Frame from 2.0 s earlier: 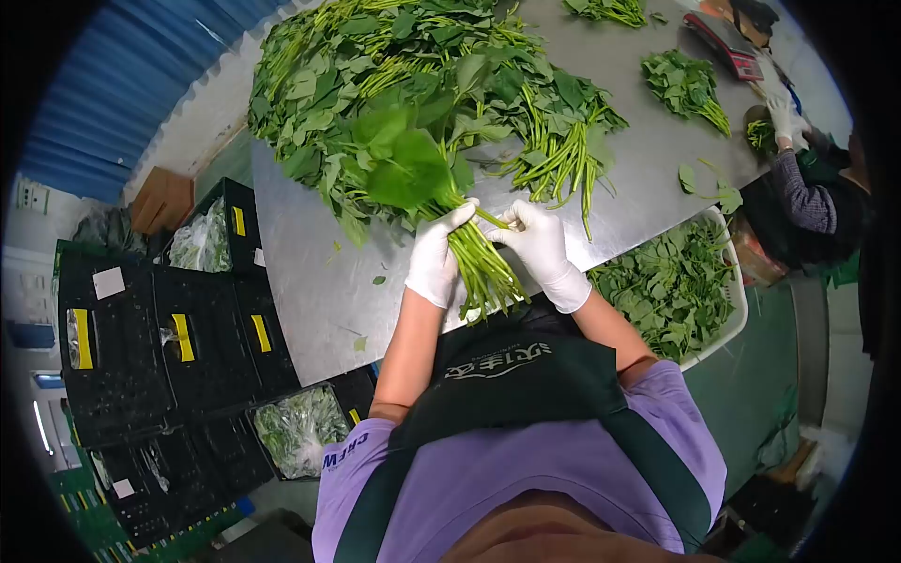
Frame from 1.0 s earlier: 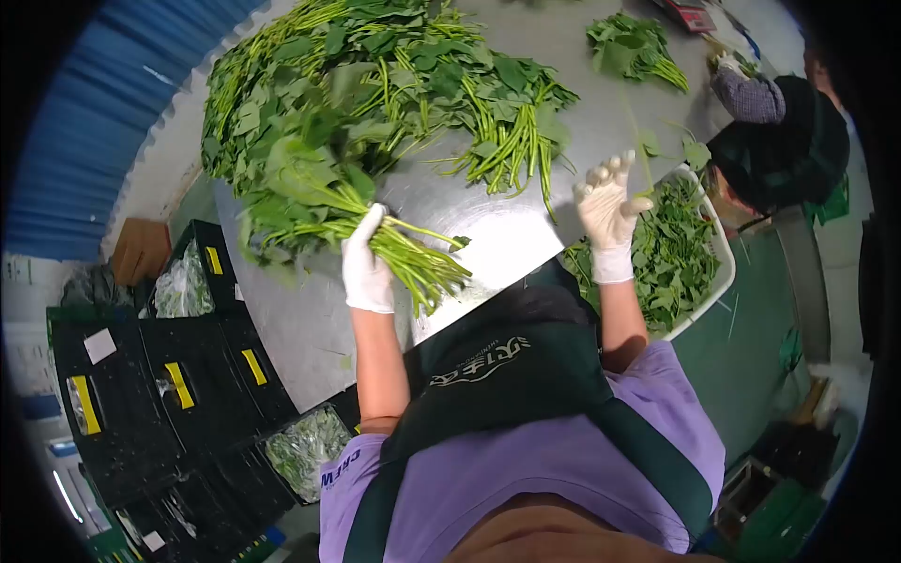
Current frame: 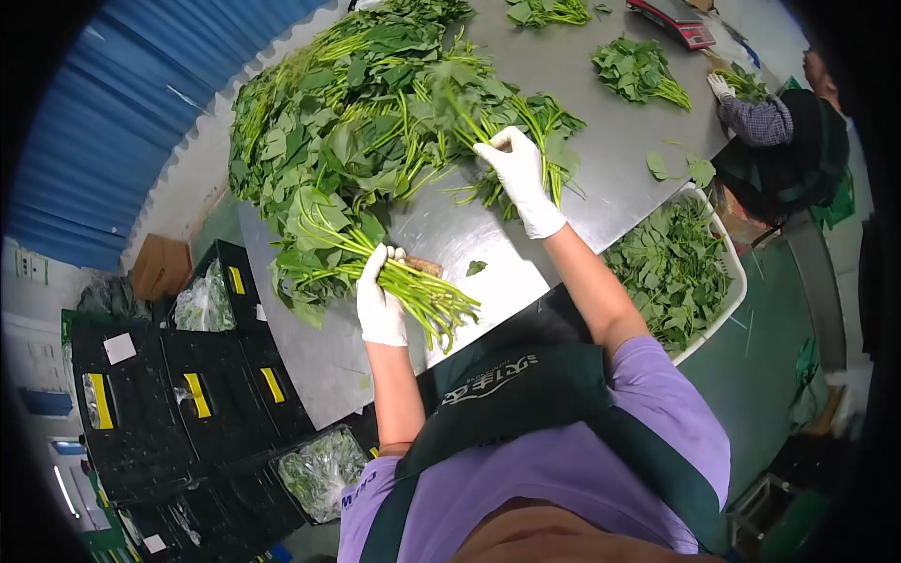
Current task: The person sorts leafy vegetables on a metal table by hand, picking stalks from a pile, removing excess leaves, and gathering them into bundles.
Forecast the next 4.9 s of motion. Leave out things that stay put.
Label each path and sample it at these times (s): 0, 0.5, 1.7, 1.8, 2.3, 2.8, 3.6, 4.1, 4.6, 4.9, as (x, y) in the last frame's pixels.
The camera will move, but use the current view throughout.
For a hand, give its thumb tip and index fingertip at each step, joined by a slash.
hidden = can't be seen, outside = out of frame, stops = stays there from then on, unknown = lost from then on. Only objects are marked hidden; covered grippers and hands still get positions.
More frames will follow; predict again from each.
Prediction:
bunch of leafy green stalks: (359, 253) (382, 222) (349, 227) (347, 233) (355, 240) (358, 238) (397, 230) (414, 220) (436, 220) (414, 218)
leafy green stalk: (465, 115) (394, 190) hidden hidden hidden hidden hidden hidden hidden hidden
leafy green stalk: hidden hidden hidden hidden (538, 129) (557, 115) (425, 239) hidden hidden hidden
thin side stem with leaf: hidden hidden hidden hidden hidden hidden (448, 190) (544, 187) (595, 208) (589, 193)
left hand: (380, 250)/(382, 250) (393, 229)/(397, 220) (374, 230)/(376, 222) (376, 238)/(377, 229) (375, 248)/(377, 242) (376, 244)/(381, 237) (426, 243)/(434, 231) (446, 231)/(444, 223) (472, 235)/(469, 223) (448, 234)/(443, 224)
right hand: (476, 153)/(493, 152) (442, 246)/(448, 242) (577, 191)/(592, 175) (592, 162)/(608, 147) (532, 148)/(544, 141) (575, 123)/(564, 125) (455, 253)/(452, 255) (493, 235)/(488, 230) (541, 221)/(531, 219) (592, 200)/(587, 197)

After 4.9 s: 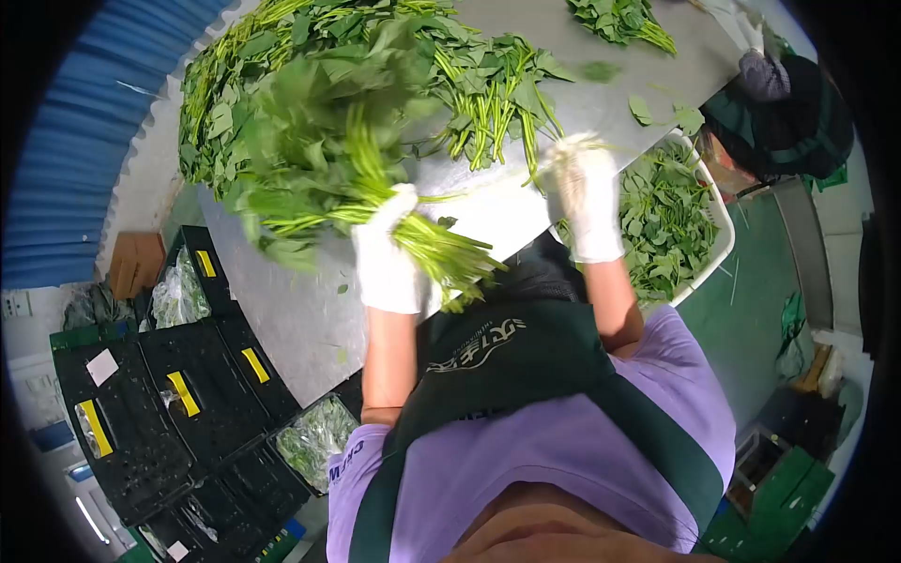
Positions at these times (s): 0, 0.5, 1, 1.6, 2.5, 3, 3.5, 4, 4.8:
bunch of leafy green stalks: (366, 183) (297, 229) (310, 220) (294, 244) (318, 195) (298, 202) (324, 198) (341, 197) (351, 183)
leafy green stalk: hidden hidden (494, 81) (375, 95) (343, 201) hidden hidden hidden hidden
broad green leaf with stem: hidden hidden hidden (370, 123) (385, 204) (469, 177) (557, 155) stops
left hand: (407, 198)/(400, 186) (313, 225)/(313, 216) (327, 222)/(327, 216) (315, 231)/(316, 226) (334, 207)/(342, 195) (307, 216)/(321, 186) (348, 205)/(360, 192) (369, 207)/(374, 200) (381, 195)/(384, 189)
right hand: (573, 149)/(568, 145) (528, 146)/(546, 146) (499, 121)/(492, 116) (425, 166)/(404, 161) (427, 211)/(413, 204) (513, 138)/(493, 116) (396, 232)/(401, 236) (393, 216)/(395, 222) (415, 220)/(410, 178)

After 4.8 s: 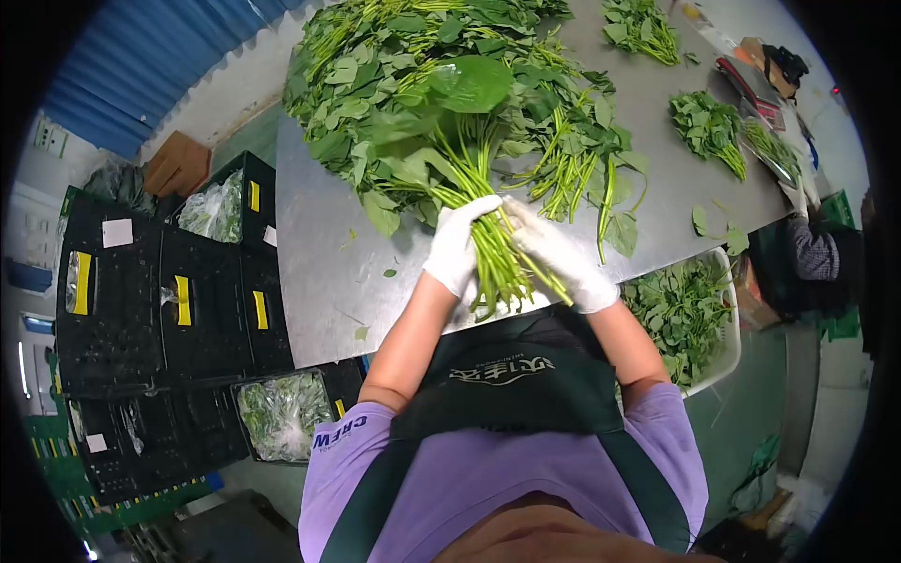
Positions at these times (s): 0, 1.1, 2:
bunch of leafy green stalks: (469, 180) (374, 237) (346, 287)
left hand: (493, 201)/(496, 197) (397, 261)/(412, 237) (329, 258)/(332, 223)
right hand: (510, 234)/(511, 200) (424, 324)/(421, 311) (482, 220)/(480, 221)

